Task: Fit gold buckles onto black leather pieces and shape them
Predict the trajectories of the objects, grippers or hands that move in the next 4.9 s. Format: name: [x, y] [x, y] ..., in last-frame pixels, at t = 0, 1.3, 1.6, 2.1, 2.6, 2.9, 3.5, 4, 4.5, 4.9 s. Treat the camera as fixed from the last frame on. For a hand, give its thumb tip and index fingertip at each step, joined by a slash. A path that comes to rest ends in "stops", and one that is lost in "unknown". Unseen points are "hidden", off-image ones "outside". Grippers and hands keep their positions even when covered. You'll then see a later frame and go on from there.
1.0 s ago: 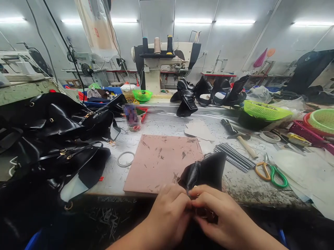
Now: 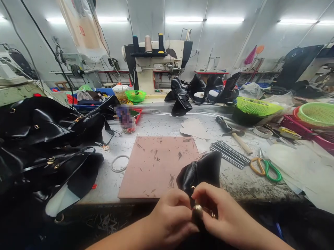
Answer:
black leather boot upper: [201, 182] [201, 184] [200, 184] [200, 183] [198, 186] stops
left hand: [195, 224]/[199, 227] [190, 214]/[183, 218] [187, 211]/[181, 210] [186, 211]/[190, 209] [185, 220]/[190, 199] [189, 213]/[189, 208] [179, 209]/[182, 206] [181, 207]/[193, 201] [182, 208]/[191, 212] [183, 211]/[192, 219]
right hand: [199, 213]/[194, 206] [200, 208]/[196, 208] [200, 201]/[196, 207] [193, 203]/[189, 207] [201, 191]/[202, 204] [195, 198]/[196, 198] [200, 194]/[192, 203] [197, 196]/[197, 201] [194, 200]/[190, 184] [198, 194]/[196, 197]

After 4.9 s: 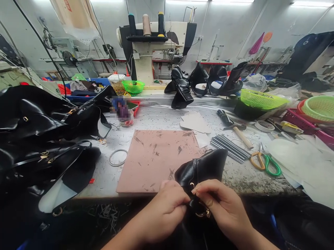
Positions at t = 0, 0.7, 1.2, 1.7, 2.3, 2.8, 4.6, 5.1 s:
black leather boot upper: [197, 182] [198, 182] [198, 191] [180, 176] [176, 154] [175, 158] [175, 156] [184, 159]
left hand: [182, 208]/[191, 216] [193, 207]/[186, 219] [183, 191]/[183, 206] [176, 165]/[172, 157] [214, 197]/[212, 191] [192, 191]/[191, 164] [170, 126]/[171, 134] [195, 140]/[188, 136]
right hand: [199, 192]/[197, 195] [194, 188]/[193, 186] [223, 166]/[219, 165] [209, 187]/[200, 173] [213, 139]/[214, 139] [221, 141]/[214, 145] [191, 134]/[195, 122] [186, 127]/[197, 131]

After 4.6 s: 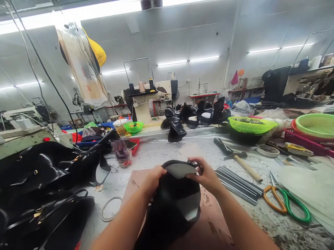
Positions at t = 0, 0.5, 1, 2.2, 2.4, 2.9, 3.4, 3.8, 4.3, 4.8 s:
black leather boot upper: [172, 205] [178, 211] [176, 212] [179, 206] [179, 200] [178, 204] [178, 205] [176, 214] [167, 213] [167, 213]
black adhesive reinforcement strip: hidden hidden hidden hidden [199, 168] [204, 173] [210, 178] [215, 184] [183, 215] [178, 234]
left hand: [163, 169]/[165, 177] [178, 190]/[179, 180] [173, 172]/[176, 171] [182, 174]/[175, 165] [193, 216]/[180, 186] [180, 198]/[176, 188] [180, 197]/[177, 185] [204, 235]/[194, 204] [179, 217]/[178, 225] [180, 226]/[175, 238]
right hand: [187, 175]/[190, 159] [179, 169]/[192, 171] [182, 172]/[190, 177] [191, 181]/[192, 179] [200, 176]/[206, 170] [197, 195]/[188, 183] [197, 204]/[184, 192] [222, 187]/[210, 190] [191, 227]/[185, 218] [183, 243]/[178, 247]

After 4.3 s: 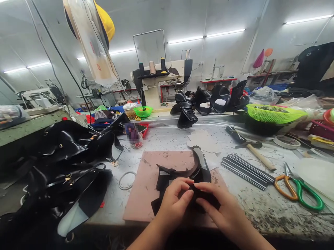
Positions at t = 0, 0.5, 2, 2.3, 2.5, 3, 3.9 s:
black leather boot upper: [183, 181] [183, 181] [183, 181] [183, 181] [183, 181] [180, 190] [184, 191]
black adhesive reinforcement strip: [194, 187] [191, 201] [180, 211] [144, 197] [157, 192] [167, 202] [169, 204]
left hand: [191, 189]/[189, 195] [193, 195]/[186, 204] [156, 202]/[146, 205] [128, 199]/[126, 196] [147, 195]/[146, 195] [164, 202]/[166, 197] [169, 213]/[168, 200]
right hand: [202, 197]/[196, 190] [196, 208]/[191, 210] unknown

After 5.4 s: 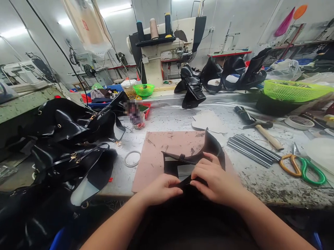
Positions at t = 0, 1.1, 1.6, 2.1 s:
black leather boot upper: [194, 170] [204, 163] [204, 163] [206, 166]
black adhesive reinforcement strip: [185, 183] [193, 184] [194, 185] hidden
left hand: [183, 192]/[180, 195] [195, 195]/[185, 193] [201, 198]/[207, 191] [206, 188]/[195, 186]
right hand: [194, 179]/[196, 183] [205, 185]/[206, 186] [206, 185]/[205, 189] [219, 168]/[217, 160]

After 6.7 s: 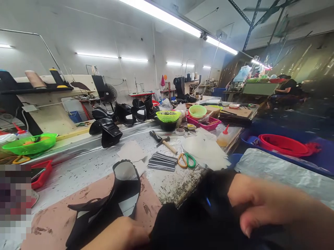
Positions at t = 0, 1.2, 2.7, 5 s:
black leather boot upper: [107, 208] [107, 208] [107, 208] outside
black fabric boot lining: [201, 215] [171, 206] [164, 206] hidden
right hand: [244, 227]/[246, 229] [186, 178]/[191, 176] [164, 189]/[162, 180] [88, 216]/[85, 210]

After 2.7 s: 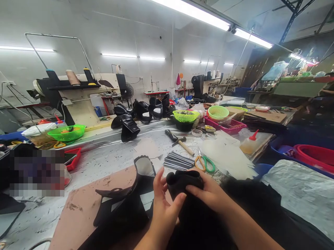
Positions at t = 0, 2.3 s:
black leather boot upper: [125, 205] outside
left hand: [178, 190]/[165, 170] outside
right hand: [187, 188]/[184, 178] [114, 200]/[110, 194]

